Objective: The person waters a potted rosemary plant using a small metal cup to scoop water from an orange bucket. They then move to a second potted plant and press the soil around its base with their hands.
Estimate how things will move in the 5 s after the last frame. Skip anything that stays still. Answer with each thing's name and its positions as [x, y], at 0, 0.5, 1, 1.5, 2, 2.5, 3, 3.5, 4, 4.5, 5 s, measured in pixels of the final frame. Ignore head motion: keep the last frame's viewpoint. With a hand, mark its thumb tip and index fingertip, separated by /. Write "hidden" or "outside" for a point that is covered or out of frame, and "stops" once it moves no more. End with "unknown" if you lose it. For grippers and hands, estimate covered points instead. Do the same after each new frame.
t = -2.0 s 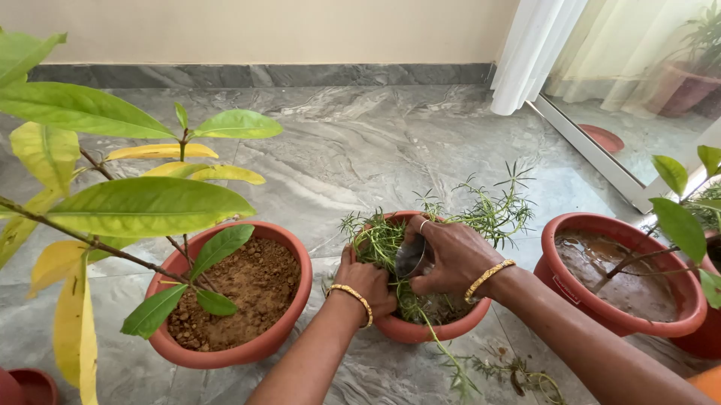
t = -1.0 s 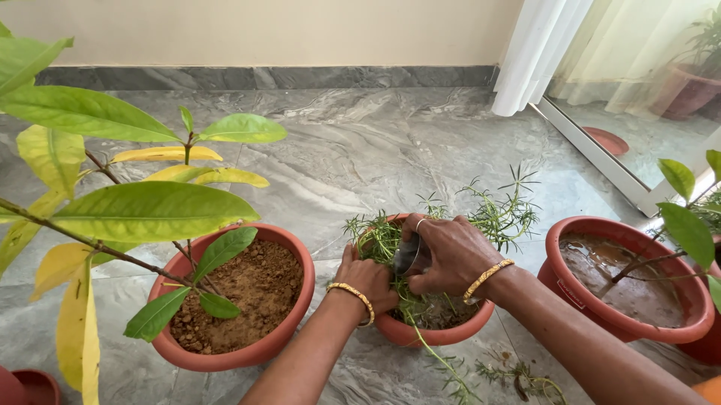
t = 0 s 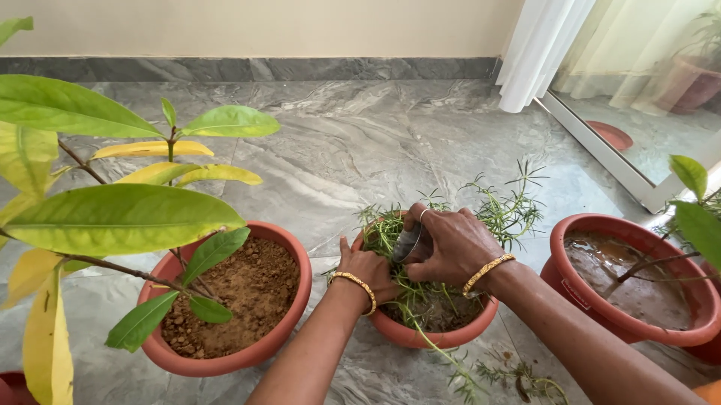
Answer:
small metal cup: [411, 244] [420, 230] [424, 227] [427, 223] [429, 219] [440, 219] [452, 221] [459, 215] [472, 215] [483, 232] [456, 255]
left hand: [403, 288]/[385, 271] [402, 272]/[390, 258] [402, 277]/[399, 254] [412, 275]/[398, 251] [409, 278]/[418, 238] [414, 285]/[414, 241] [407, 285]/[410, 245] [406, 288]/[407, 257] [405, 283]/[419, 234] [405, 288]/[392, 275] [390, 305]/[394, 266]
right hand: [414, 270]/[415, 228] [420, 254]/[419, 215] [424, 250]/[424, 215] [429, 246]/[430, 212] [428, 243]/[432, 208] [440, 243]/[442, 209] [452, 244]/[454, 211] [457, 238]/[462, 203] [469, 237]/[475, 204] [477, 256]/[486, 223] [457, 280]/[456, 237]

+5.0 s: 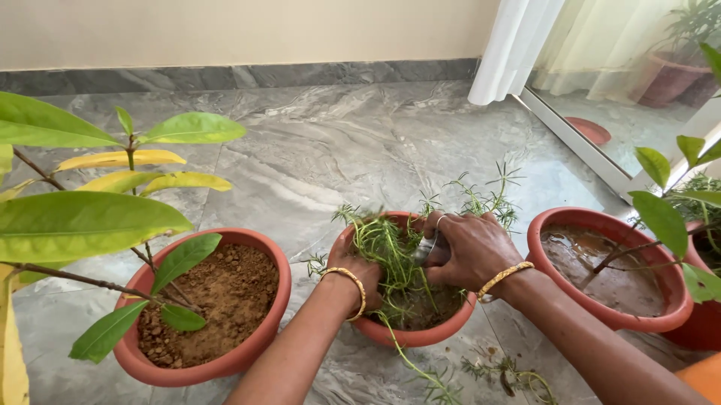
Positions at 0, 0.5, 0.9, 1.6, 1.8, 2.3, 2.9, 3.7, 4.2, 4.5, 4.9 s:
small metal cup: [431, 250] [473, 266] [497, 294] [543, 302] [528, 316] [503, 320] [497, 318] [498, 325] [499, 333] stops
left hand: [372, 303]/[376, 264] [408, 290]/[399, 285] [453, 312]/[457, 290] [449, 306]/[447, 294] [440, 317]/[437, 310] [427, 318]/[423, 293] [403, 316]/[401, 295] [393, 314]/[379, 307] [391, 328]/[375, 333] [414, 320]/[396, 294] [424, 333]/[400, 298]
right hand: [433, 274]/[431, 233] [464, 285]/[465, 240] [486, 308]/[477, 262] [520, 320]/[533, 289] [509, 331]/[520, 302] [490, 337]/[498, 308] [485, 338]/[494, 310] [441, 333]/[429, 317] [410, 369]/[412, 317] [408, 369]/[399, 303] [439, 352]/[438, 301]

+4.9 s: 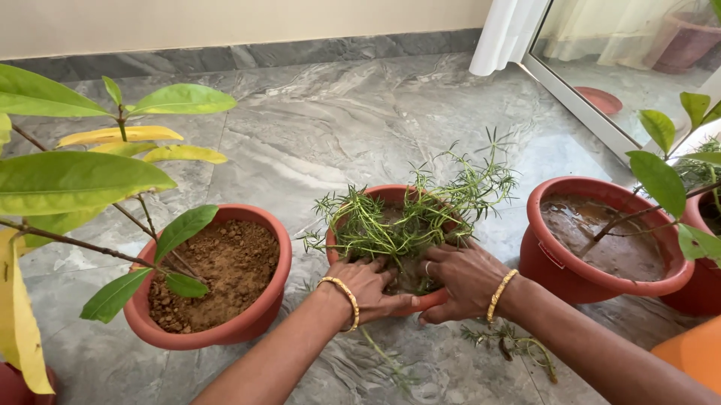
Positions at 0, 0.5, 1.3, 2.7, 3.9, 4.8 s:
left hand: [416, 302]/[394, 271] [414, 299]/[373, 277] [417, 284]/[388, 235] [399, 289]/[380, 238] [387, 268]/[385, 212] [410, 293]/[418, 275]
right hand: [431, 320]/[431, 273] [426, 329]/[428, 271] [391, 307]/[393, 245] [404, 301]/[418, 252] [398, 300]/[412, 236] [432, 285]/[446, 290]

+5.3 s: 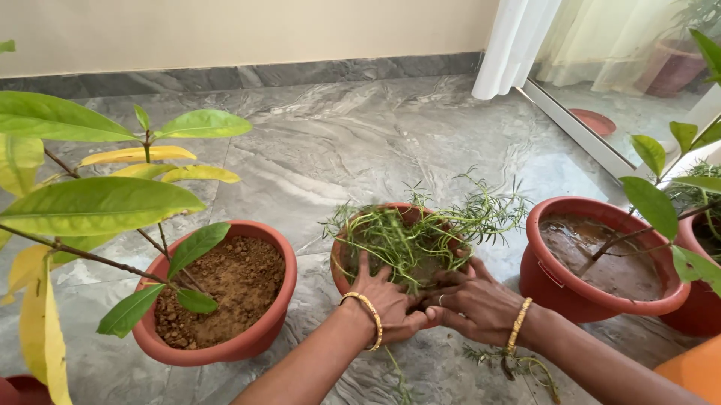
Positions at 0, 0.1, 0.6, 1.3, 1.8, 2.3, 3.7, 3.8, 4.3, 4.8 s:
left hand: [428, 313]/[424, 288] [419, 313]/[416, 293] [414, 318]/[401, 313] [413, 308]/[398, 282] [409, 305]/[394, 272] [381, 285]/[374, 258] [392, 281]/[381, 236] [392, 284]/[380, 237] [401, 278]/[389, 231] [403, 285]/[390, 241]
right hand: [429, 312]/[424, 309] [433, 306]/[432, 305] [441, 312]/[446, 312] [436, 295]/[430, 287] [422, 295]/[415, 285] [453, 292]/[435, 275] [400, 255]/[392, 244] [400, 261]/[387, 243] [405, 259]/[408, 247] [412, 255]/[409, 245]

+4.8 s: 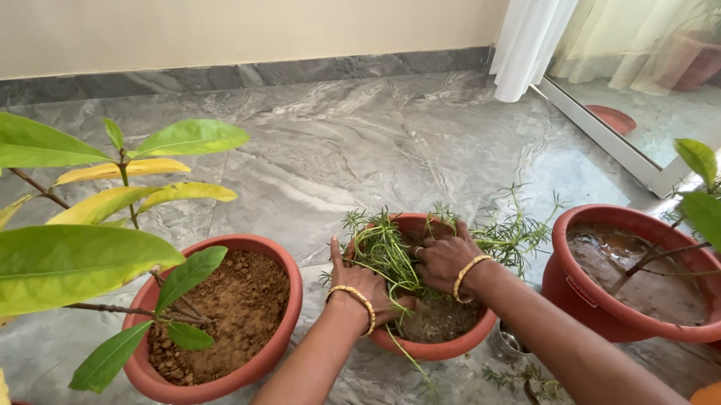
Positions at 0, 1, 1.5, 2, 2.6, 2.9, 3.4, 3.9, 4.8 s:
rosemary plant stems: [389, 250] [389, 250] [440, 252] [443, 238] [443, 239] [439, 239] [419, 240] [456, 231] [452, 221]
left hand: [415, 305]/[400, 254] [417, 313]/[399, 284] [412, 303]/[409, 235] [443, 266]/[375, 213] [424, 230]/[401, 208] [418, 220]/[382, 194] [411, 225]/[361, 195] [468, 241]/[441, 190] [448, 211]/[439, 181]
right hand: [424, 269]/[420, 256] [449, 317]/[450, 304] [436, 274]/[439, 241] [454, 251]/[463, 203] [463, 237]/[485, 178] [426, 280]/[458, 243] [430, 262]/[433, 238] [425, 204]/[420, 182] [411, 255]/[411, 242]

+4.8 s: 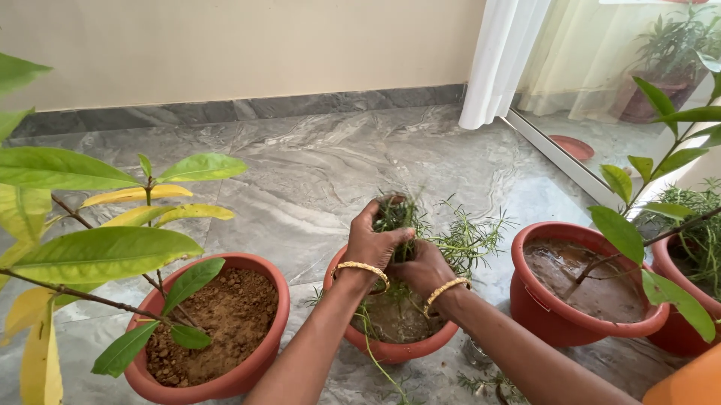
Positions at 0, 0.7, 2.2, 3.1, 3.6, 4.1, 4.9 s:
rosemary plant stems: [401, 231] [407, 227] [382, 245] [386, 227] [379, 234] [384, 226] [399, 222]
left hand: [412, 228]/[405, 203] [423, 257]/[405, 231] [381, 231]/[376, 234] [407, 231]/[391, 217] [389, 226]/[378, 229] [397, 225]/[390, 221] [416, 260]/[384, 219]
right hand: [384, 269]/[385, 258] [398, 237]/[412, 232] [404, 267]/[396, 239] [400, 225]/[391, 216] [431, 282]/[438, 267] [379, 272]/[386, 242] [386, 219]/[400, 225]

